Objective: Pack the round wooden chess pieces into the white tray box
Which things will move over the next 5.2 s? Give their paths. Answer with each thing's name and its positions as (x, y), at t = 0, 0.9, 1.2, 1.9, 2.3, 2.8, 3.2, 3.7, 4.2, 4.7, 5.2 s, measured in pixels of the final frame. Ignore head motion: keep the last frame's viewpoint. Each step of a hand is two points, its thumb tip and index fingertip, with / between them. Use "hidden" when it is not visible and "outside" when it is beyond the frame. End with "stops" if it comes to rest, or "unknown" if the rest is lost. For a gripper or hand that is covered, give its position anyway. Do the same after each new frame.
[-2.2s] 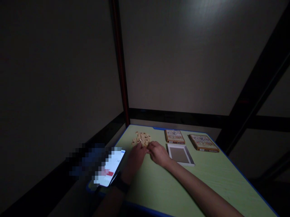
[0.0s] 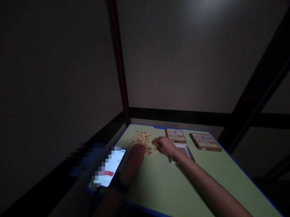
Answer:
left hand: (143, 150)/(146, 151) (142, 144)/(146, 142) (142, 142)/(145, 141) (137, 146)/(140, 148) (138, 147)/(141, 148) (137, 147)/(141, 146) (140, 147)/(143, 146) (140, 145)/(142, 145) (140, 146)/(142, 145) (136, 146)/(136, 146) (133, 147)/(138, 144)
right hand: (159, 146)/(153, 147) (158, 145)/(153, 146) (158, 141)/(154, 144) (146, 149)/(144, 150) (150, 148)/(145, 149) (150, 144)/(146, 147) (144, 143)/(141, 144) (149, 142)/(144, 143) (143, 139)/(142, 140) (148, 140)/(144, 141) (147, 141)/(143, 143)

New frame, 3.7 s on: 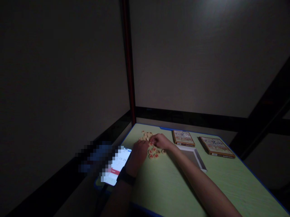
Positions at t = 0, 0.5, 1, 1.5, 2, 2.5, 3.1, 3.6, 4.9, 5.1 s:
left hand: (146, 146)/(148, 145) (146, 146)/(147, 146) (142, 146)/(142, 146) (139, 147)/(144, 144) (139, 147)/(144, 147) (138, 146)/(143, 146) (140, 137)/(141, 137) (140, 137)/(142, 137) (140, 137)/(142, 136) (144, 136)/(148, 133)
right hand: (155, 143)/(150, 143) (149, 139)/(148, 141) (154, 141)/(149, 142) (153, 142)/(149, 144) (155, 143)/(149, 143) (151, 140)/(148, 141) (150, 139)/(146, 137) (154, 137)/(150, 139) (149, 135)/(144, 131) (151, 136)/(146, 135)

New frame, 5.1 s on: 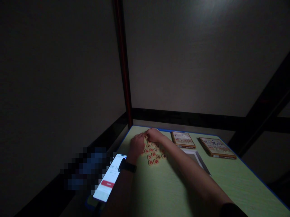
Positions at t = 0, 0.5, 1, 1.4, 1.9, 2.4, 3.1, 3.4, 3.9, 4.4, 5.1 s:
left hand: (142, 140)/(146, 136) (143, 140)/(143, 139) (139, 138)/(140, 139) (137, 140)/(139, 141) (139, 140)/(141, 141) (144, 140)/(146, 139) stops
right hand: (149, 139)/(144, 138) (159, 135)/(154, 134) (164, 139)/(158, 138) (164, 138)/(159, 138) (155, 139)/(152, 138) (160, 134)/(156, 136) (156, 136)/(153, 135) (157, 134)/(153, 135) (156, 142)/(153, 143) (153, 145)/(148, 143) (156, 146)/(153, 149)

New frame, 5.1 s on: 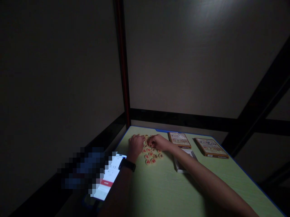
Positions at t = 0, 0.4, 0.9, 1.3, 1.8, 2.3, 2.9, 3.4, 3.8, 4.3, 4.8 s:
left hand: (143, 139)/(145, 140) (143, 138)/(143, 140) (140, 136)/(140, 138) (138, 137)/(139, 139) (131, 132)/(132, 134) (132, 138)/(134, 139) (137, 137)/(138, 137) unknown
right hand: (153, 146)/(150, 149) (156, 140)/(153, 142) (154, 144)/(151, 145) (157, 142)/(151, 143) (148, 138)/(146, 140) (147, 139)/(143, 139) (154, 132)/(151, 134) (154, 139)/(151, 141) (153, 140)/(150, 142) (161, 142)/(156, 143) (160, 176)/(163, 170)

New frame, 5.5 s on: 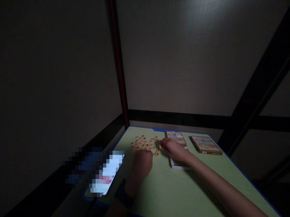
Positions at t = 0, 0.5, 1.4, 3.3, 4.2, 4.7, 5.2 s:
white tray box: (181, 160) (181, 160) (181, 160) (180, 161) (181, 162) (181, 165) (182, 166)
round wooden chess piece: hidden hidden (156, 142) (174, 148) (170, 149) (171, 151) (171, 153)
left hand: (150, 156)/(150, 159) (154, 158)/(154, 161) (154, 159)/(155, 162) (176, 152)/(173, 148) (169, 157)/(171, 152) (170, 160)/(171, 155) (170, 160)/(170, 155)
right hand: (162, 148)/(160, 149) (158, 141)/(153, 141) (160, 147)/(156, 148) (177, 154)/(172, 149) (173, 153)/(169, 150) (175, 156)/(170, 151) (174, 159)/(170, 151)

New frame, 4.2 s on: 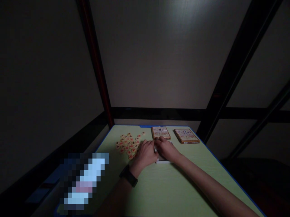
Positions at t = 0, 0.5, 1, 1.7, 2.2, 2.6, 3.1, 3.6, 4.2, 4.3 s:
handful of round wooden chess pieces: hidden hidden hidden hidden (126, 136) (124, 137) (122, 137) (120, 141) (150, 130) (155, 135)
left hand: (155, 152)/(156, 146) (156, 155)/(156, 149) (155, 155)/(156, 150) (156, 153)/(156, 148) (173, 182)/(169, 177) (177, 188)/(170, 177) (173, 180)/(169, 174) (172, 176)/(168, 172) (149, 139)/(151, 142) (151, 134)/(152, 136)
right hand: (158, 147)/(155, 145) (160, 150)/(156, 146) (159, 153)/(156, 146) (160, 141)/(158, 138) (131, 139)/(128, 140) (129, 140)/(127, 139) (127, 140)/(123, 138) (127, 144)/(122, 145) (150, 132)/(147, 128) (156, 135)/(155, 130)

